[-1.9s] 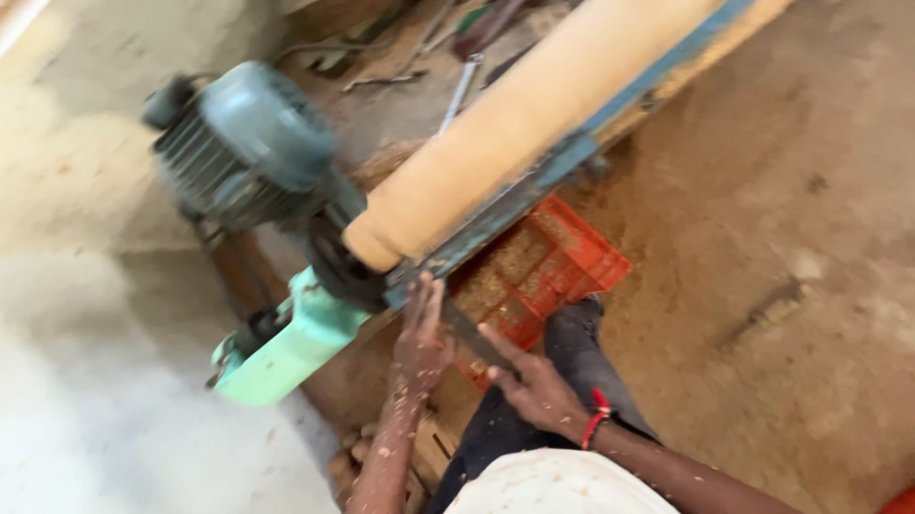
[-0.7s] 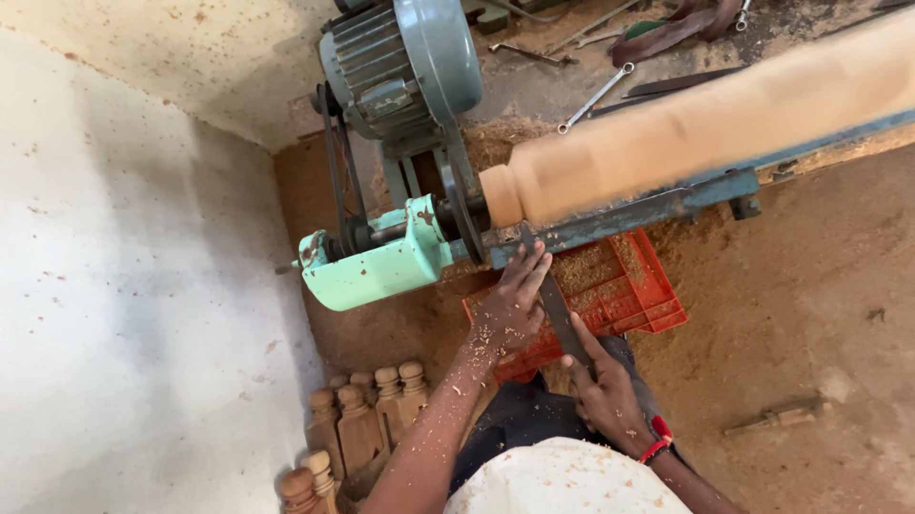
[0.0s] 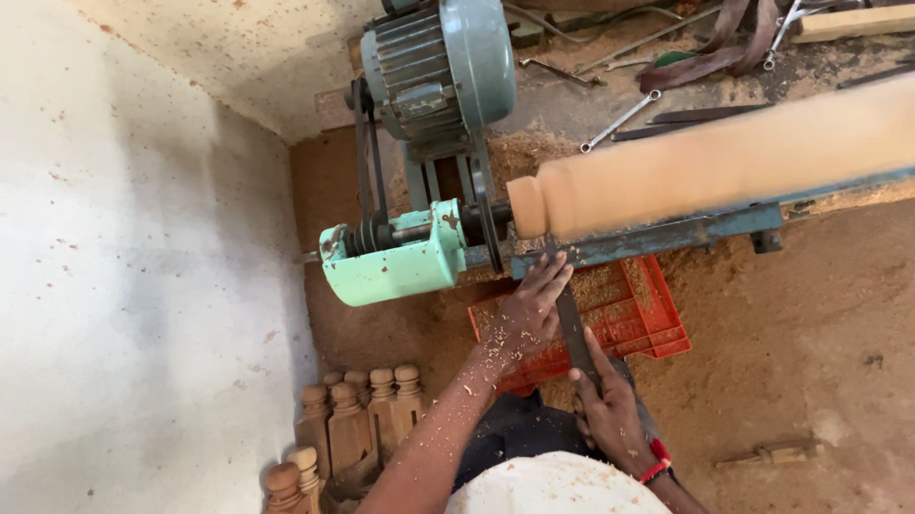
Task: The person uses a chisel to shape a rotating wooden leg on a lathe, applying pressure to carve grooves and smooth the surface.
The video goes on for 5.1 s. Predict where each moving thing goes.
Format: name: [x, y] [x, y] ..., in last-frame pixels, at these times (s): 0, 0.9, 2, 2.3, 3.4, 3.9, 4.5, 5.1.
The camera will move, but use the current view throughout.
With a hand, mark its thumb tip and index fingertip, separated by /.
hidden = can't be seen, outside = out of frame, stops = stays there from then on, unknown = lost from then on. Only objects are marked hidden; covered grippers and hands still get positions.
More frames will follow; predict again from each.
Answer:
long flat dark metal chisel: [572, 327] [556, 332] stops
left hand: [549, 304]/[569, 261] [573, 315]/[564, 263] stops
right hand: [571, 372]/[590, 332] [546, 383]/[572, 341] [546, 379]/[571, 337] [545, 378]/[570, 336] [547, 378]/[571, 335] stops

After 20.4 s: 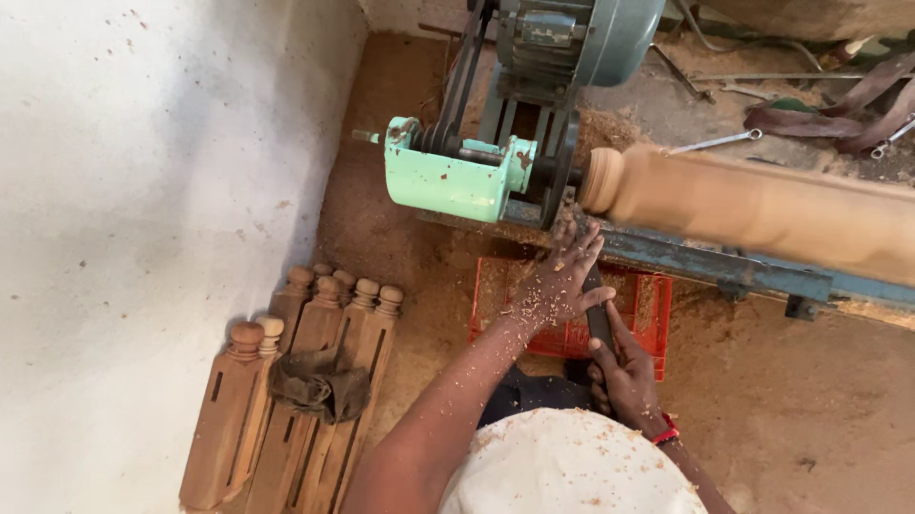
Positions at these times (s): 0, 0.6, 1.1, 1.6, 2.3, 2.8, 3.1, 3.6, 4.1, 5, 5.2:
long flat dark metal chisel: [595, 304] [592, 312] [581, 313] [577, 309] [576, 307] [576, 309] [576, 310] [577, 308] [580, 311] [591, 312] [595, 309]
right hand: [594, 346]/[610, 306] [581, 349]/[607, 314] [566, 349]/[595, 320] [559, 346]/[589, 317] [556, 344]/[587, 316] [555, 345]/[586, 318] [555, 345]/[586, 318] [556, 346]/[587, 317] [563, 347]/[591, 318] [581, 354]/[604, 318] [590, 350]/[609, 310]

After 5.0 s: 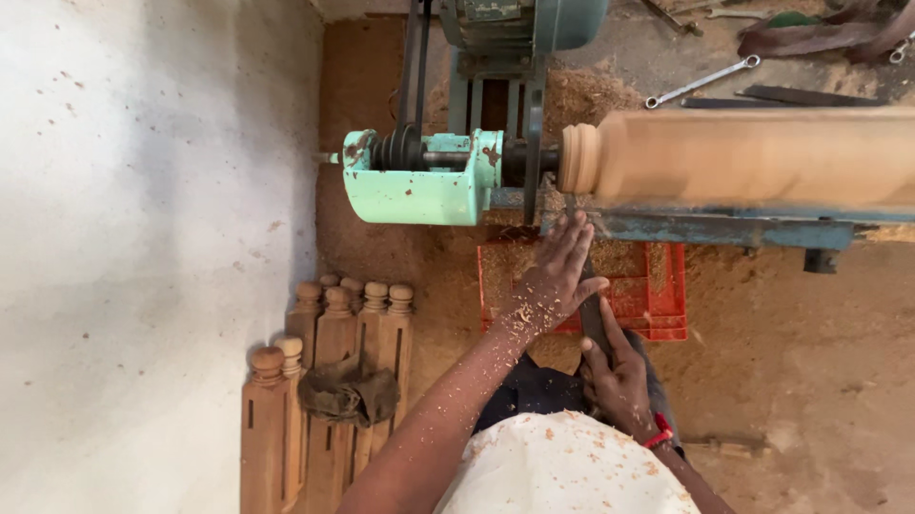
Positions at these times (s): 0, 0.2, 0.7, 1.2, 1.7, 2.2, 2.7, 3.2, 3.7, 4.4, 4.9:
long flat dark metal chisel: [589, 300] [592, 295] [606, 288] [610, 288] [605, 289] stops
left hand: [606, 283]/[587, 223] [606, 281]/[583, 219] [611, 273]/[575, 215] [614, 268]/[578, 215] [589, 250]/[547, 226] [575, 221]/[563, 254] [574, 225]/[570, 246] [577, 224]/[548, 233] [576, 225]/[568, 240] [572, 222]/[566, 234] [575, 220]/[569, 242]
right hand: [587, 345]/[604, 302] [594, 340]/[607, 294] [618, 330]/[619, 282] [622, 327]/[623, 280] [622, 336]/[622, 286] [604, 335]/[611, 285] stops

